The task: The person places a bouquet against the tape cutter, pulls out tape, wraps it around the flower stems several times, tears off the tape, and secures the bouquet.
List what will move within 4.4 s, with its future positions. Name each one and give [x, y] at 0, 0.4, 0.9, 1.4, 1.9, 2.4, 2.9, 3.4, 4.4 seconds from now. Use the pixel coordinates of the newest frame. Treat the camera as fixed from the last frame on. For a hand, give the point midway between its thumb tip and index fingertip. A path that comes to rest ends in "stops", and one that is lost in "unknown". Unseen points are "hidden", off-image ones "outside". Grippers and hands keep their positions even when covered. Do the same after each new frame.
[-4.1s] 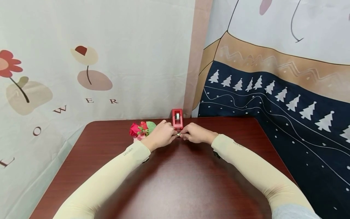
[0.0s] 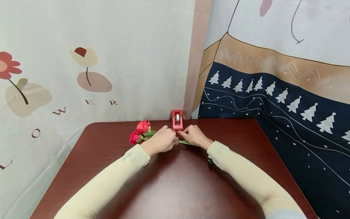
bouquet of red and pink roses: [148, 134] [147, 128] [153, 120] [163, 109] [165, 106] [168, 106] [169, 106] [173, 106] [172, 110]
left hand: [170, 145] [168, 142] [168, 139] [173, 133] [173, 128] [173, 132] stops
right hand: [176, 137] [176, 141] [177, 146] [180, 139] [179, 134] [180, 133] [181, 134] [181, 136] [180, 140]

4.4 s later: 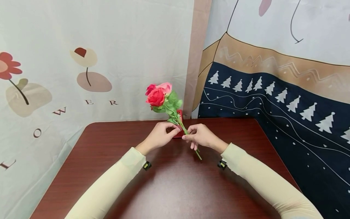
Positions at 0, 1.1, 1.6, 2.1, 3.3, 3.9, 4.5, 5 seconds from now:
bouquet of red and pink roses: [171, 109] [169, 108] [171, 108] [167, 111] [169, 112] [160, 110] [138, 124] [133, 132]
left hand: [174, 130] [174, 130] [174, 128] [173, 128] [174, 129] [161, 127] [134, 140] [126, 148]
right hand: [180, 139] [178, 138] [179, 136] [177, 136] [174, 142] [173, 137] [180, 136] [180, 137]

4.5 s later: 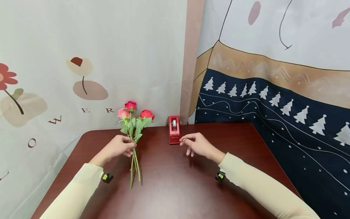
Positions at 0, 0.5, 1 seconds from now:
bouquet of red and pink roses: [134, 130] [130, 138] [129, 140]
left hand: [130, 147] [123, 155] [120, 154]

